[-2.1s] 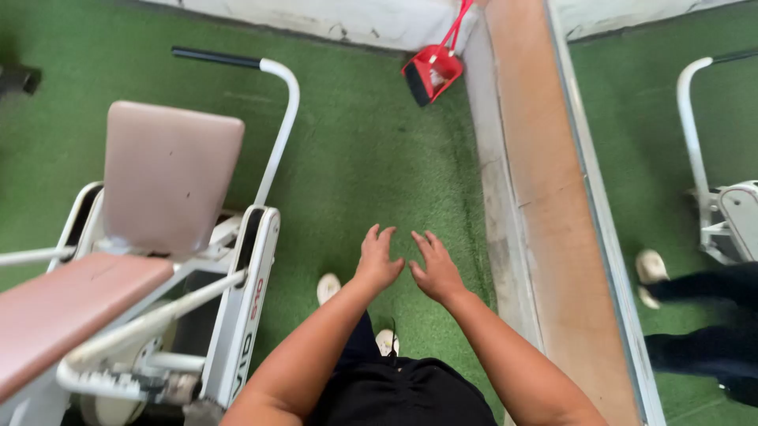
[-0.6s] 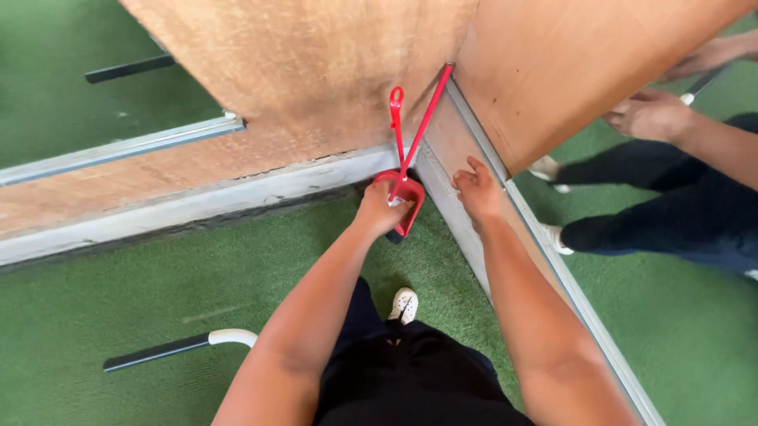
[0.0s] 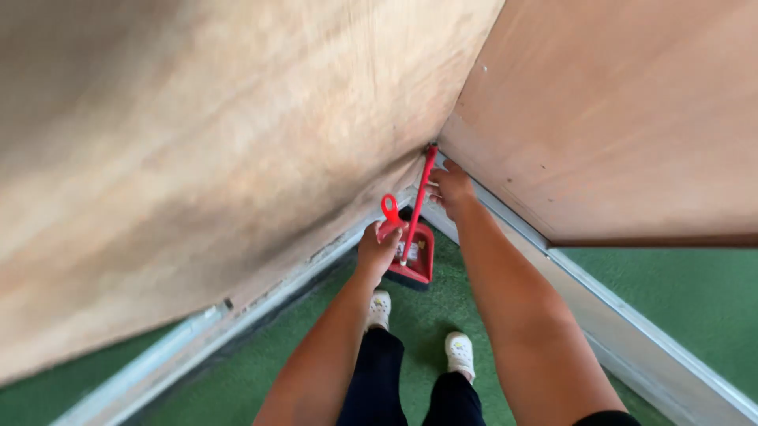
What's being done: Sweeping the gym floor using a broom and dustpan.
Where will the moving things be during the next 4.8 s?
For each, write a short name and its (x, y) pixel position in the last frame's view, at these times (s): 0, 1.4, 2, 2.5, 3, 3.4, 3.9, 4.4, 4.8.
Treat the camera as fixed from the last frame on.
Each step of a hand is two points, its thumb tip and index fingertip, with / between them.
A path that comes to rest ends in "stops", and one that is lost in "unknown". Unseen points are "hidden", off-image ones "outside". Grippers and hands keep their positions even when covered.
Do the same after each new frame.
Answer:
red long-handled dustpan: (409, 250) (407, 257) (405, 286) (407, 300) stops
red broom with black bristles: (417, 213) (438, 377) (545, 416) outside (488, 386) (489, 387) (433, 379) (513, 395) (442, 381)
left hand: (404, 229)/(390, 225) (413, 302)/(404, 304) (399, 364)/(394, 351) (399, 369)/(395, 358) (396, 372)/(393, 372) (399, 364)/(393, 369) (398, 373)/(392, 370) (394, 368)/(390, 368) (390, 364)/(385, 365)
right hand: (434, 174)/(445, 163) outside outside outside outside outside outside outside outside

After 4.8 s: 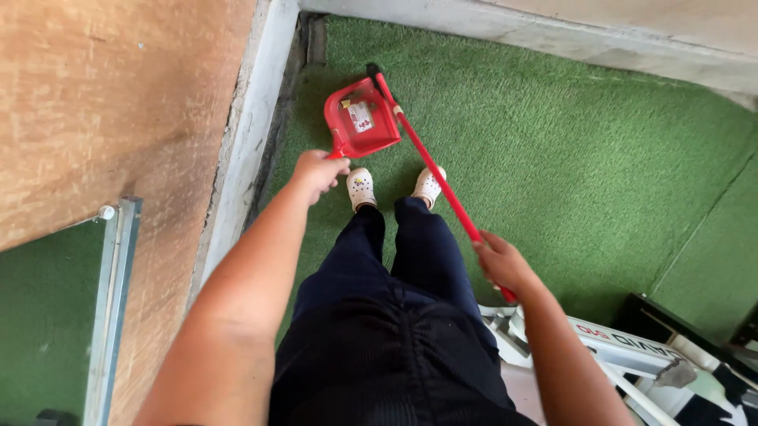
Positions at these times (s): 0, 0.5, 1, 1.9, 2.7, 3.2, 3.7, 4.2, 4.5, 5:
red long-handled dustpan: (360, 120) (407, 97) (425, 81) (415, 84) (409, 88) (392, 97) (359, 113) (355, 122) (355, 120) (343, 123)
red broom with black bristles: (434, 169) (581, 163) (554, 128) (516, 121) (513, 128) (547, 147) (447, 141) (545, 155) (457, 158) (512, 154)
left hand: (346, 161)/(343, 166) (381, 151)/(378, 155) (414, 131)/(409, 137) (414, 136)/(410, 142) (417, 138)/(411, 138) (370, 155)/(367, 156) (366, 157)/(360, 161) (360, 161)/(357, 166) (358, 163)/(354, 164) (327, 158)/(327, 158)
right hand: (475, 245)/(479, 232) (604, 228)/(606, 215) (547, 175)/(554, 186) (506, 169)/(509, 169) (506, 170)/(511, 174) (606, 212)/(602, 194) (457, 207)/(463, 193) (572, 214)/(577, 206) (457, 216)/(466, 202) (539, 239)/(554, 211)

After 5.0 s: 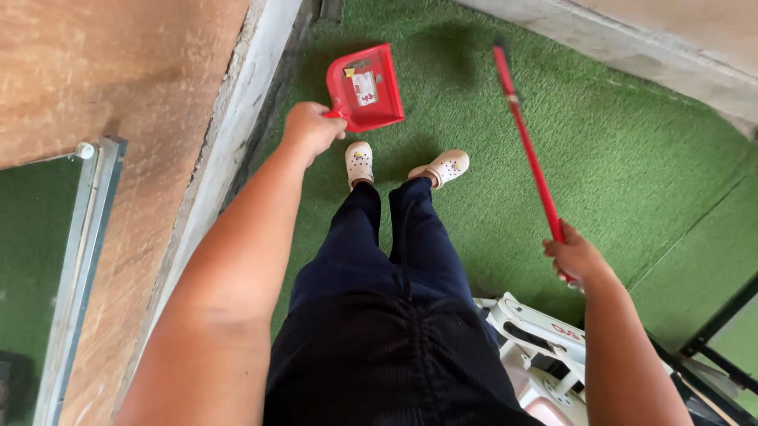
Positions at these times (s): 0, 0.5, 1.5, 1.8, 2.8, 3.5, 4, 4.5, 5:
red long-handled dustpan: (364, 91) (364, 89) (356, 96) (353, 105) (315, 148) (280, 167) (271, 172) (276, 172) (264, 158)
red broom with black bristles: (531, 154) (417, 151) (505, 158) (561, 152) (435, 79) (364, 132) (334, 173) (408, 148) (375, 137)
left hand: (342, 128)/(341, 127) (358, 128)/(354, 129) (333, 146)/(330, 144) (346, 166)/(340, 161) (317, 212)/(303, 206) (273, 228)/(263, 217) (268, 228)/(258, 219) (269, 220)/(263, 210) (242, 214)/(238, 204)
right hand: (544, 244)/(562, 218) (429, 229)/(439, 202) (551, 233)/(553, 208) (567, 193)/(568, 187) (499, 119)/(490, 104) (426, 186)/(425, 148) (408, 222)/(401, 192) (433, 211)/(439, 188) (435, 212)/(439, 175)

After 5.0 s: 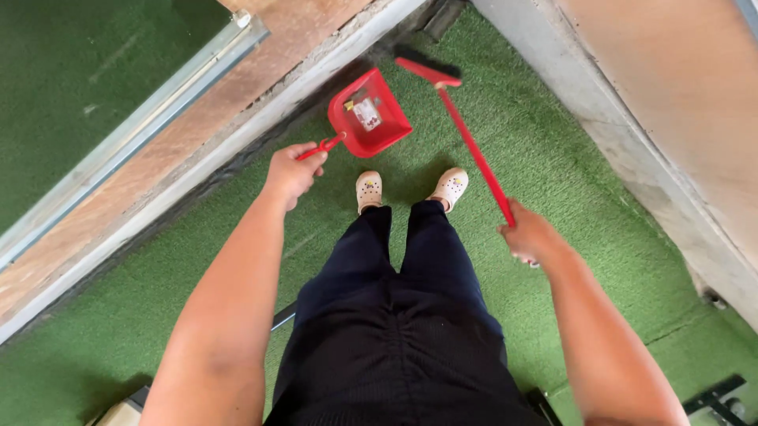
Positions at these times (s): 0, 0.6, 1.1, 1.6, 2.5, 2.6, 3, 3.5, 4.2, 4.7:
red long-handled dustpan: (367, 116) (365, 110) (365, 108) (348, 124) (349, 130) (348, 131) (344, 139) (348, 139) (447, 149) (492, 167)
red broom with black bristles: (471, 144) (449, 143) (441, 153) (470, 132) (442, 177) (427, 188) (499, 165) (418, 193) (493, 230) (547, 254)
left hand: (322, 156)/(316, 146) (352, 145)/(345, 138) (350, 148)/(341, 137) (322, 168)/(314, 160) (323, 178)/(315, 168) (322, 175)/(315, 165) (301, 185)/(294, 173) (306, 173)/(305, 173) (425, 186)/(417, 190) (463, 189)/(455, 188)
right hand: (499, 231)/(510, 202) (495, 227)/(502, 192) (479, 225)/(480, 195) (472, 197)/(482, 175) (454, 240)/(460, 214) (452, 252)/(456, 220) (521, 241)/(531, 214) (452, 265)/(453, 245) (476, 286)/(480, 276) (548, 357)/(555, 342)

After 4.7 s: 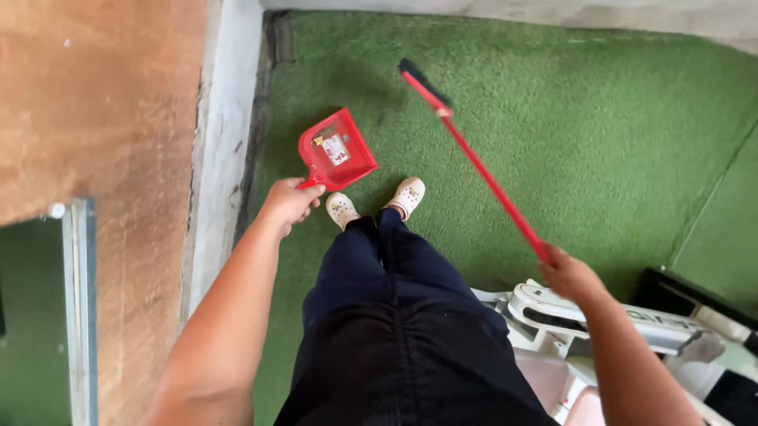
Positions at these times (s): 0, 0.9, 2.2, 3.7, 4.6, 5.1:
red long-handled dustpan: (335, 151) (429, 117) (453, 60) (560, 118) (733, 182) outside
red broom with black bristles: (481, 169) (478, 182) (507, 221) (527, 190) (542, 296) (622, 239)
left hand: (322, 189)/(321, 190) (393, 142)/(378, 130) (380, 84)/(377, 83) (520, 113)/(512, 101) (708, 156)/(705, 142) outside/(754, 159)
right hand: (543, 264)/(546, 244) (517, 266)/(519, 247) (464, 279)/(475, 276) (495, 241)/(500, 238) (512, 310)/(508, 315) (603, 218)/(596, 218)

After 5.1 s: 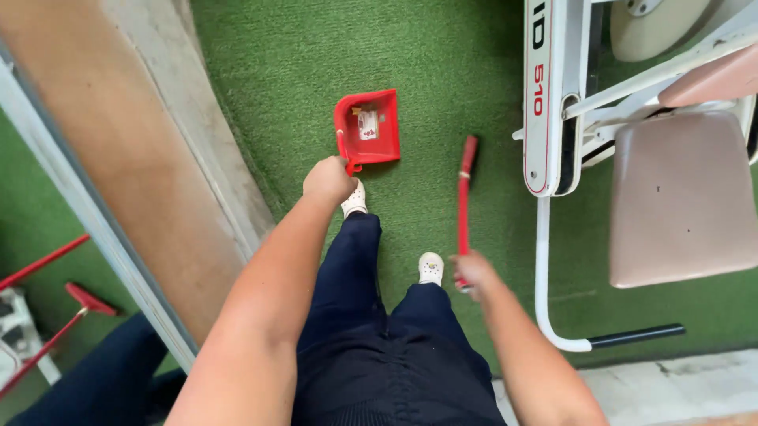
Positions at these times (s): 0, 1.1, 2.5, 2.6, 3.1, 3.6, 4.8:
red long-handled dustpan: (366, 129) (368, 110) outside outside outside outside outside
red broom with black bristles: (463, 207) (422, 175) (503, 79) (518, 105) (468, 208) (459, 37) (495, 63)
left hand: (355, 184)/(350, 173) (347, 143)/(342, 132) (398, 7)/(388, 1) outside outside outside outside
right hand: (452, 258)/(453, 260) (455, 257)/(460, 238) (521, 193)/(521, 181) (518, 211)/(520, 201) (435, 229)/(434, 235) (403, 76)/(416, 86) (452, 118)/(476, 120)

